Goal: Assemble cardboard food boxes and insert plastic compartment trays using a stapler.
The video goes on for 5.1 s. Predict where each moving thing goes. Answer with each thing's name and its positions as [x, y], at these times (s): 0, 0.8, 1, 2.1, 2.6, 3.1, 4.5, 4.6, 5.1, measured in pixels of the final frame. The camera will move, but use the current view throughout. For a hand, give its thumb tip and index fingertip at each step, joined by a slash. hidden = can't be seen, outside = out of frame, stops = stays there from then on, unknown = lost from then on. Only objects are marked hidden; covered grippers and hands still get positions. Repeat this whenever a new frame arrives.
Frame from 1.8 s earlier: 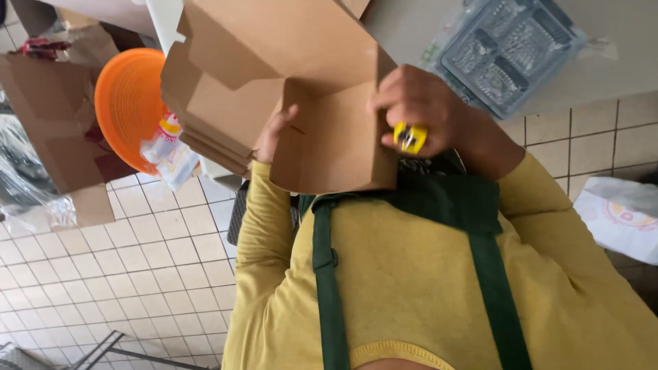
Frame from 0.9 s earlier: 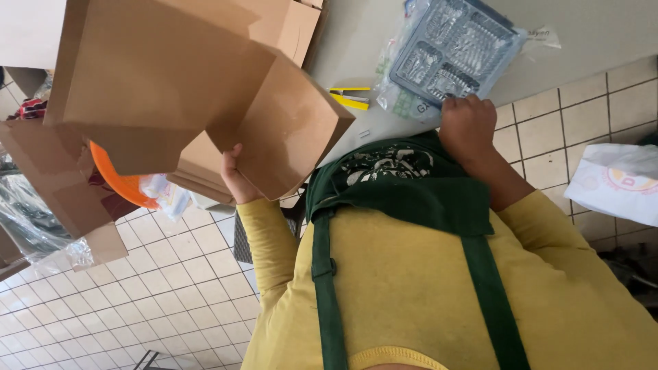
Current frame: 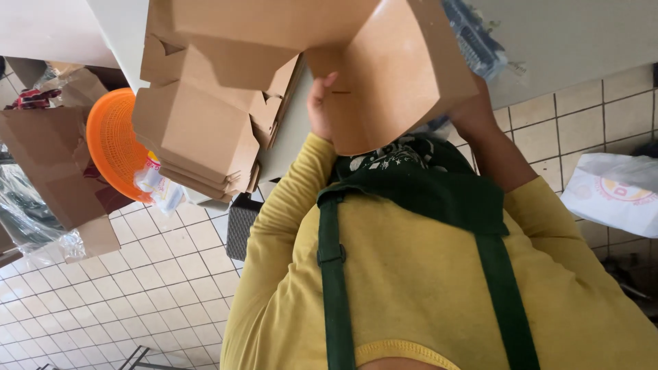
brown cardboard food box: [360, 57] [383, 44] [378, 53] hidden hidden hidden hidden hidden hidden
brown cardboard food box: [206, 118] [206, 118] [206, 118] [226, 116] [223, 126] [151, 184] [183, 154] [181, 154] [181, 147]
stack of plastic compartment trays in wrapper: [475, 41] [456, 49] stops
clear plastic compartment tray: hidden [389, 60] [376, 67] hidden hidden hidden hidden hidden hidden
left hand: [316, 86]/[331, 77] [327, 52]/[317, 20] [334, 64]/[309, 26] [287, 119]/[270, 111] [264, 119]/[264, 116] [167, 171]/[165, 156] [222, 136]/[203, 125] [215, 133]/[198, 127] [235, 139]/[224, 131]
right hand: [439, 84]/[440, 79] [411, 124]/[406, 102] [442, 126]/[454, 76] outside [426, 31]/outside [292, 108]/[269, 114] [257, 156]/[238, 136] [250, 158]/[241, 138] [239, 143]/[237, 140]

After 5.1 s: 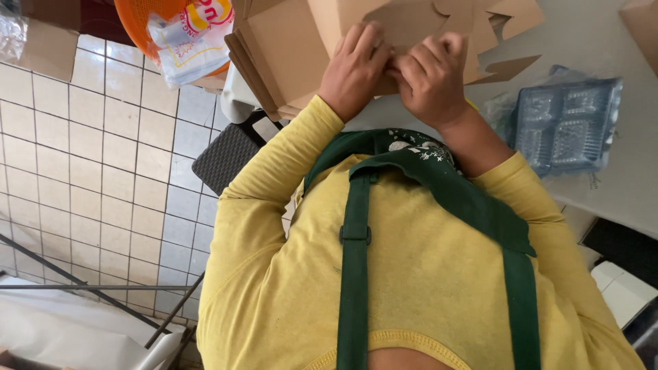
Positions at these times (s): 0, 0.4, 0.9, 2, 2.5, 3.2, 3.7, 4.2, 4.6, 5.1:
brown cardboard food box: [411, 31] [412, 42] [421, 39] [417, 39] [404, 40] [403, 42] [403, 41] [359, 21] [421, 45] [449, 72]
yellow stapler: [455, 105] [455, 105] hidden [538, 70] [479, 46] [464, 47] [468, 49] [470, 86] [476, 116] [476, 116]
left hand: [386, 64]/[388, 48] [384, 74]/[396, 57] [406, 87]/[413, 84] [419, 91]/[436, 63] [419, 93]/[443, 70] [400, 103]/[420, 85] [411, 111]/[423, 101] [347, 81]/[299, 31] [347, 112]/[320, 53] [365, 101]/[376, 41]
right hand: [394, 71]/[399, 66] [489, 58]/[510, 46] [440, 72]/[441, 71] [519, 78]/[516, 60] [468, 21]/[463, 32] [467, 20]/[454, 30] [457, 23]/[448, 43] [459, 86]/[483, 78] [464, 108]/[506, 43] [409, 116]/[406, 100]

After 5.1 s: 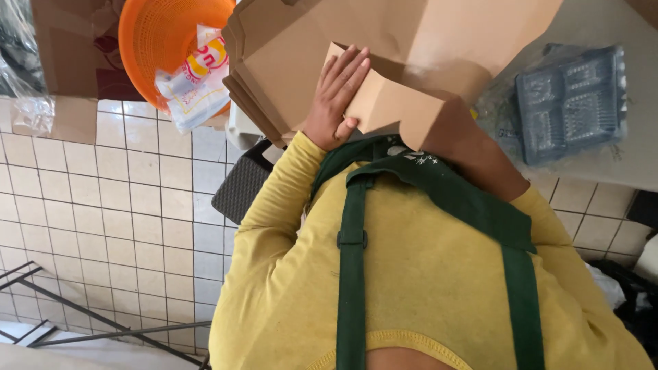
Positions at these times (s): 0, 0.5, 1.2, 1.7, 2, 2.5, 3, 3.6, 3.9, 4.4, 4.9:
brown cardboard food box: [432, 72] [408, 81] [408, 82] [403, 86] [408, 88] [403, 93] [416, 92] [411, 94] [411, 91] [410, 91] [414, 85]
yellow stapler: [473, 113] [473, 113] [473, 113] [473, 113] hidden hidden hidden [474, 97] [466, 79] [443, 86] [448, 129]
left hand: [356, 114]/[356, 58] [375, 102]/[363, 93] [359, 76]/[351, 72] [367, 107]/[368, 88] [375, 121]/[392, 108] [403, 130]/[400, 126] [407, 126]/[423, 104] [419, 135]/[429, 119] [412, 134]/[412, 125] [406, 132]/[400, 134] [412, 135]/[406, 136]
right hand: [403, 121]/[396, 106] [392, 124]/[394, 109] [389, 112]/[395, 111] [427, 163]/[421, 163] [444, 104]/[458, 70] [427, 105]/[421, 102] [460, 112]/[463, 108] [468, 83]/[467, 86] [449, 69]/[451, 79] [430, 73]/[427, 83] [432, 131]/[445, 115]

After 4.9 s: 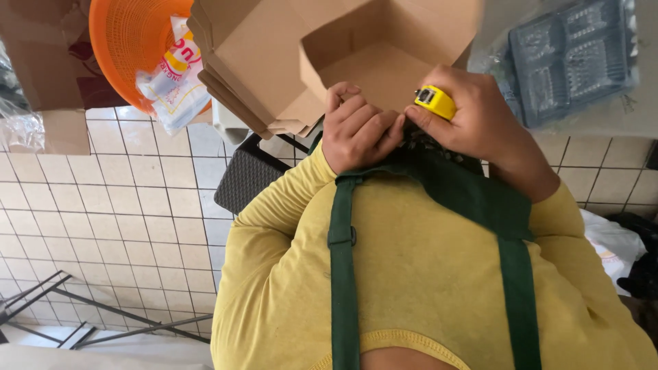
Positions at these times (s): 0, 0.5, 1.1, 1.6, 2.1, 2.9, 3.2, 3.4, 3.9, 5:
brown cardboard food box: [391, 57] [346, 51] [319, 20] [348, 13] [362, 26] [449, 26] [434, 22] [465, 23] [470, 32] [489, 60]
yellow stapler: [434, 102] [478, 47] [429, 78] stops
stack of plastic compartment trays in wrapper: [571, 62] [571, 62] [566, 66] [561, 69] [540, 72] [564, 68] [550, 74] [580, 41] stops
clear plastic compartment tray: hidden hidden hidden hidden hidden [505, 112] [512, 107] [656, 84] [456, 47] [442, 90]
left hand: [396, 113]/[389, 114] [300, 62]/[285, 18] [280, 70]/[259, 24] [305, 62]/[283, 13] [310, 60]/[309, 27] [394, 32]/[405, 10] [377, 26]/[390, 11] [393, 16]/outside outside [408, 24]/outside
right hand: [416, 106]/[429, 87] [442, 60]/[455, 42] [497, 89]/[520, 75] [528, 97]/[536, 98] [522, 82]/[543, 89] [531, 72]/[530, 70] [564, 60]/[555, 61] outside [441, 114]/[440, 83] unknown

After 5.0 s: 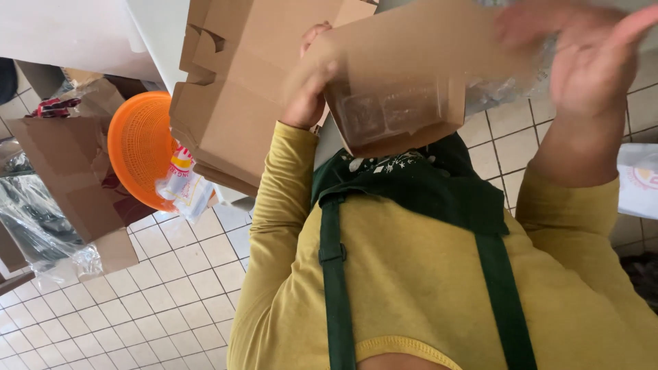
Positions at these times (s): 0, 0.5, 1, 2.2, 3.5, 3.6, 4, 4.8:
brown cardboard food box: [396, 77] [407, 84] hidden [544, 37] stops
brown cardboard food box: [252, 72] [252, 72] [262, 95] [225, 119] [296, 89] [298, 90] [289, 95] [290, 88]
left hand: [336, 68]/[330, 29] [347, 63]/[334, 29] [325, 126]/[309, 108] [258, 152]/[257, 136] [275, 108]/[264, 96] [291, 109]/[281, 101] [280, 94]/[274, 101] [317, 115]/[320, 104]

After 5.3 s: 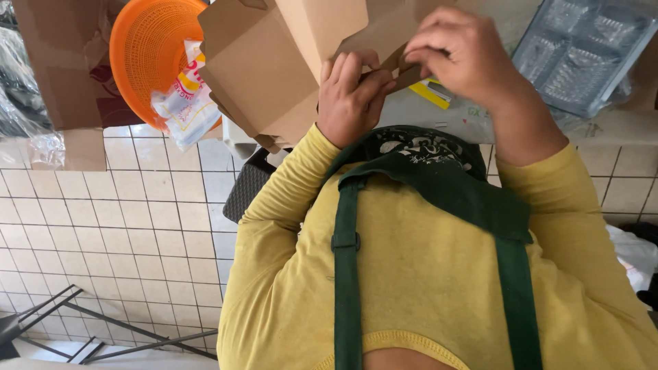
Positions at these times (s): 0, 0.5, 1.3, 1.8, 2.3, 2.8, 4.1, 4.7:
brown cardboard food box: [375, 36] [361, 31] [362, 38] [361, 41] [361, 36] [339, 33] [422, 23] [410, 57]
yellow stapler: [432, 92] [420, 91] [449, 8] [423, 25] [430, 24] [428, 81] [407, 88] hidden
left hand: [390, 83]/[388, 74] [376, 68]/[378, 29] [390, 91]/[404, 63] [381, 96]/[392, 79] [388, 99]/[397, 85] [337, 99]/[306, 90] [319, 86]/[284, 42] [375, 84]/[357, 69]
right hand: [416, 45]/[420, 45] [422, 109]/[431, 80] outside/[438, 4] outside/[419, 12] [430, 11]/[424, 22] [423, 85]/[439, 61] [404, 70]/[404, 57] [376, 104]/[389, 78]

